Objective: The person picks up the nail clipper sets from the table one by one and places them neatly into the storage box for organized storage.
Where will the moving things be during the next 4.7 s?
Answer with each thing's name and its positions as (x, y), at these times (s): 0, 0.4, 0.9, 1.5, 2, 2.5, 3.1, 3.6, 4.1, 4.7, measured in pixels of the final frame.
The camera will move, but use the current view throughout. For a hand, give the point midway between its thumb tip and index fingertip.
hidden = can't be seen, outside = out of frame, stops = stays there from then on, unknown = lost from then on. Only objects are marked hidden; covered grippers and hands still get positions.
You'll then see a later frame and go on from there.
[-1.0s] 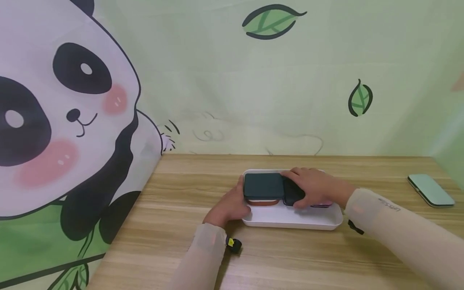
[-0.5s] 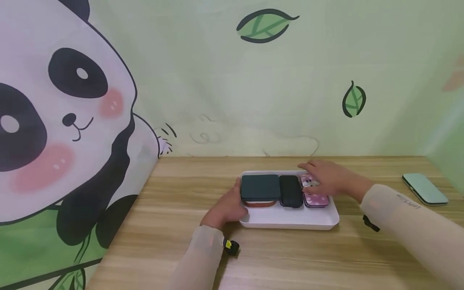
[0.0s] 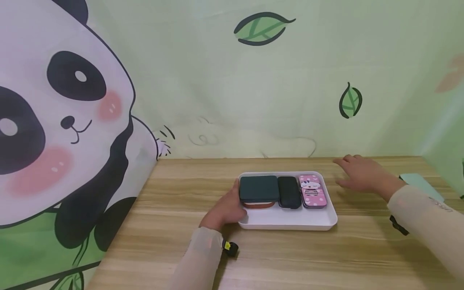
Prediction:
mint green nail clipper case: (421, 187) hidden hidden hidden hidden (415, 189) (392, 184) (352, 186) (329, 184) (302, 182)
right hand: (324, 170) (352, 170) (384, 183) (390, 179) (391, 182) (393, 183) (370, 178) (332, 181) (310, 180) (294, 177)

